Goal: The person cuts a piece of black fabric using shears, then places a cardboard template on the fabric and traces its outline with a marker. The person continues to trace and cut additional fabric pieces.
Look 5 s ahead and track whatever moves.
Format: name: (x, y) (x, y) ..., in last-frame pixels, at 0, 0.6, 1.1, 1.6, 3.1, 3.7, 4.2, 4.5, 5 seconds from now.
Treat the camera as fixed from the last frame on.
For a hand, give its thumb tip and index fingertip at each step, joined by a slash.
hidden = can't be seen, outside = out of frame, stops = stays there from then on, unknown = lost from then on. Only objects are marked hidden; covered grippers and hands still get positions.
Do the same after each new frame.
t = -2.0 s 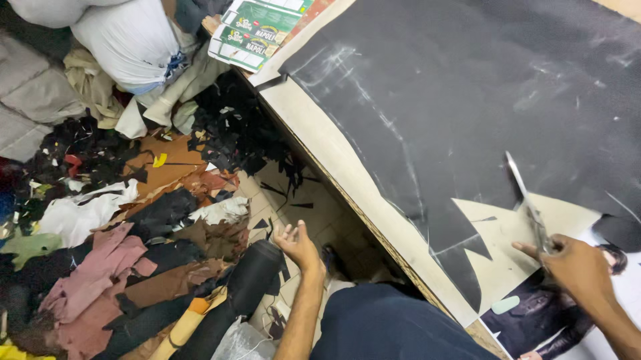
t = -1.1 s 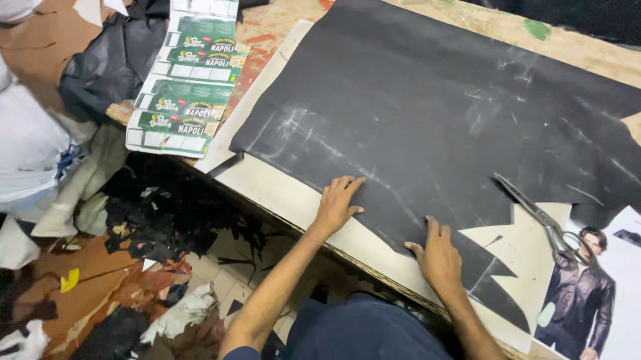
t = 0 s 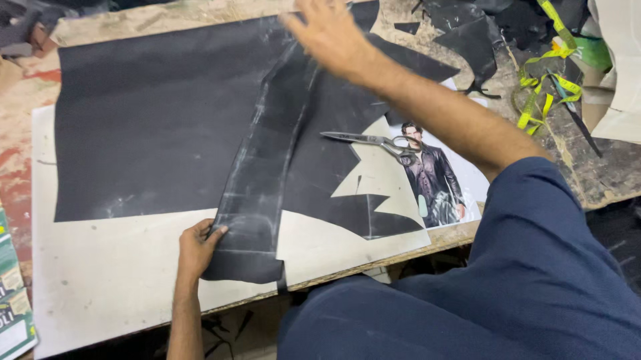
large metal shears: (373, 140) (373, 140) (395, 133) (393, 130) (359, 282) (350, 268) (350, 269) (346, 268) (343, 272)
long chalk-marked black fabric piece: (262, 160) (279, 156) (272, 160) (275, 153) (258, 152) (258, 151) stops
left hand: (227, 228)/(224, 222) (233, 263)/(228, 262) (249, 262)/(245, 262) (252, 255)/(250, 254) (247, 249)/(241, 260) (217, 248)/(206, 247) (202, 243)/(179, 245) (218, 230)/(195, 231) (214, 218)/(200, 219)

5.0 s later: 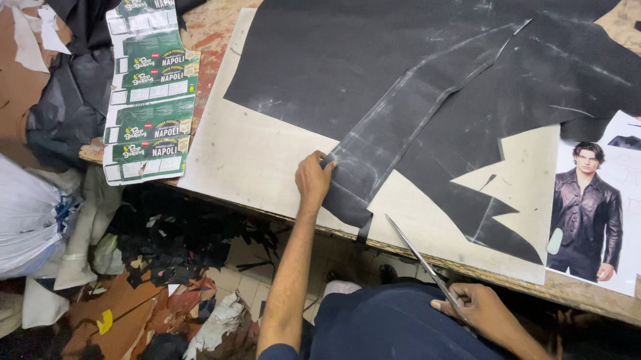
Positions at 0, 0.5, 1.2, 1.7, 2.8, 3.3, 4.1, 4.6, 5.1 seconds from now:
large metal shears: (427, 267) (453, 274) (499, 171) (499, 171) (499, 171) (499, 171) (499, 171) (510, 173) (516, 186)
long chalk-marked black fabric piece: (398, 120) (409, 121) (403, 113) (408, 125) (402, 117) (391, 116) (390, 111) (389, 108) (388, 105)
left hand: (335, 163)/(324, 159) (340, 157)/(337, 156) (352, 152)/(352, 155) (378, 170)/(373, 180) (393, 42)/(400, 24) (376, 45)/(368, 12) (382, 182)/(391, 182) stops
right hand: (434, 305)/(461, 317) (445, 307)/(468, 320) (412, 206)/(424, 209) (388, 207)/(397, 204) (407, 222)/(417, 228) (408, 220)/(421, 224) (459, 227)/(484, 228) (476, 201)/(498, 205) (500, 227)/(519, 222)

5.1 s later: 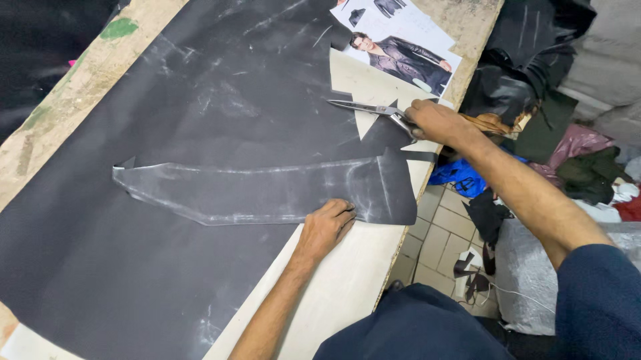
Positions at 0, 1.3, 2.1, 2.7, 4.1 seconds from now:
large metal shears: (384, 110) (372, 281) stops
right hand: (413, 133)/(411, 118) (377, 316)/(372, 331) (371, 309)/(365, 328) (373, 309)/(368, 327) (378, 310)/(373, 328)

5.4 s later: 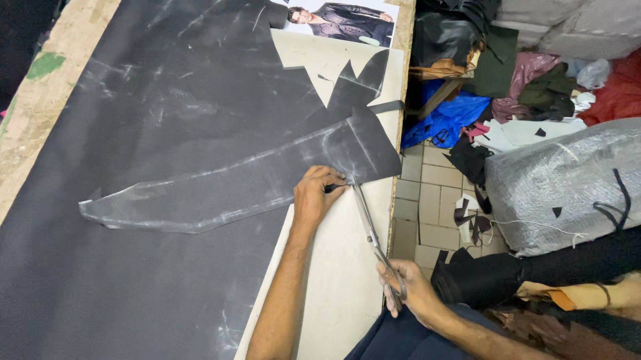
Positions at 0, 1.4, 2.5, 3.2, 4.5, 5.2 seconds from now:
large metal shears: (373, 241) (371, 226) (364, 220) (356, 208) (336, 197) (329, 180)
long chalk-marked black fabric piece: (240, 188) (243, 187) (245, 189) (241, 189) (235, 191) (229, 195)
left hand: (346, 188)/(344, 181) (345, 186)/(344, 182) (334, 178)/(333, 175) (340, 196)/(338, 174) (326, 174)/(327, 168) (320, 170)/(324, 163)
right hand: (380, 263)/(384, 284) (382, 246)/(381, 265) (374, 243)/(375, 262) (364, 226)/(364, 247) (335, 205)/(330, 227) (325, 188)/(319, 210)

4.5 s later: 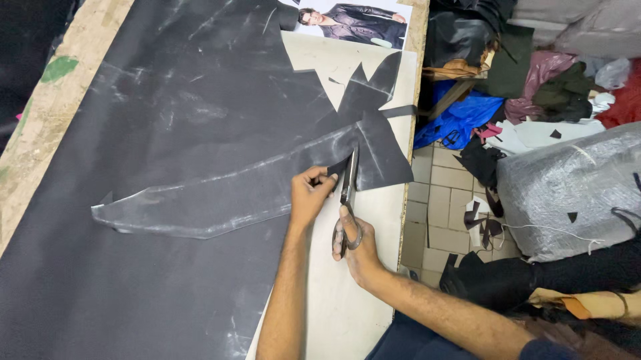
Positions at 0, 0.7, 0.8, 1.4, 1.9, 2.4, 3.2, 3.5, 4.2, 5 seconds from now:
large metal shears: (347, 200) (340, 183) (341, 184) (346, 171) (365, 169) (400, 155) (414, 150) (422, 141) (389, 95) (346, 89)
long chalk-marked black fabric piece: (245, 194) (239, 198) (239, 200) (238, 195) (237, 194) (238, 197) (260, 186) (258, 192) (284, 197) (281, 210)
small black fabric offcut: hidden (384, 155) (384, 155) (384, 155) (384, 155) (384, 155) (384, 155) (384, 155) (371, 141) (370, 143)
left hand: (336, 176)/(338, 171) (331, 172)/(334, 166) (330, 172)/(333, 165) (329, 171)/(333, 161) (332, 172)/(336, 161) (340, 185)/(341, 171) (354, 190)/(350, 179) (345, 195)/(342, 183) (366, 235)/(361, 223) (360, 257)/(349, 268)
right hand: (346, 209)/(340, 230) (336, 191)/(329, 213) (338, 189)/(330, 212) (342, 179)/(328, 199) (367, 182)/(366, 209) (420, 165)/(430, 189) (428, 163)/(433, 177) (440, 146)/(447, 163) (407, 119)/(417, 115) (392, 135)/(377, 124)

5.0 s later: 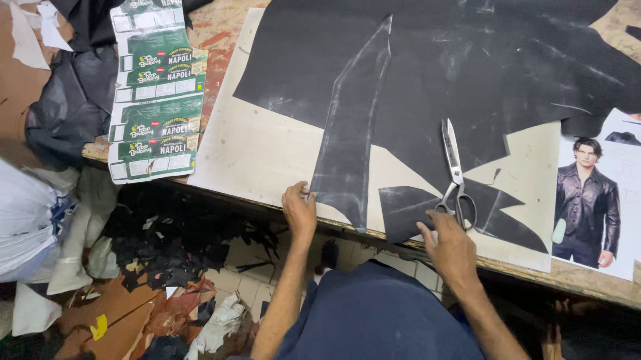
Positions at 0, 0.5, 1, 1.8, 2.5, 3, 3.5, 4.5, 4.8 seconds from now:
large metal shears: (456, 176) (456, 176) (456, 176) (456, 176) (456, 176) (456, 176) (456, 176) (460, 204) (468, 212)
long chalk-marked black fabric piece: (352, 132) (343, 130) (347, 134) (350, 141) (353, 139) (355, 138) (365, 123) (354, 156) (369, 155)
left hand: (314, 195)/(306, 183) (307, 197)/(301, 190) (311, 203)/(303, 198) (311, 221)/(306, 213) unknown
right hand: (420, 227)/(431, 213) (408, 271)/(410, 259) (392, 251)/(394, 242) (379, 235)/(392, 234) (390, 229)/(397, 230) (392, 229)/(399, 230) (392, 224)/(397, 225) (447, 242)/(467, 234) (467, 243)/(475, 238)

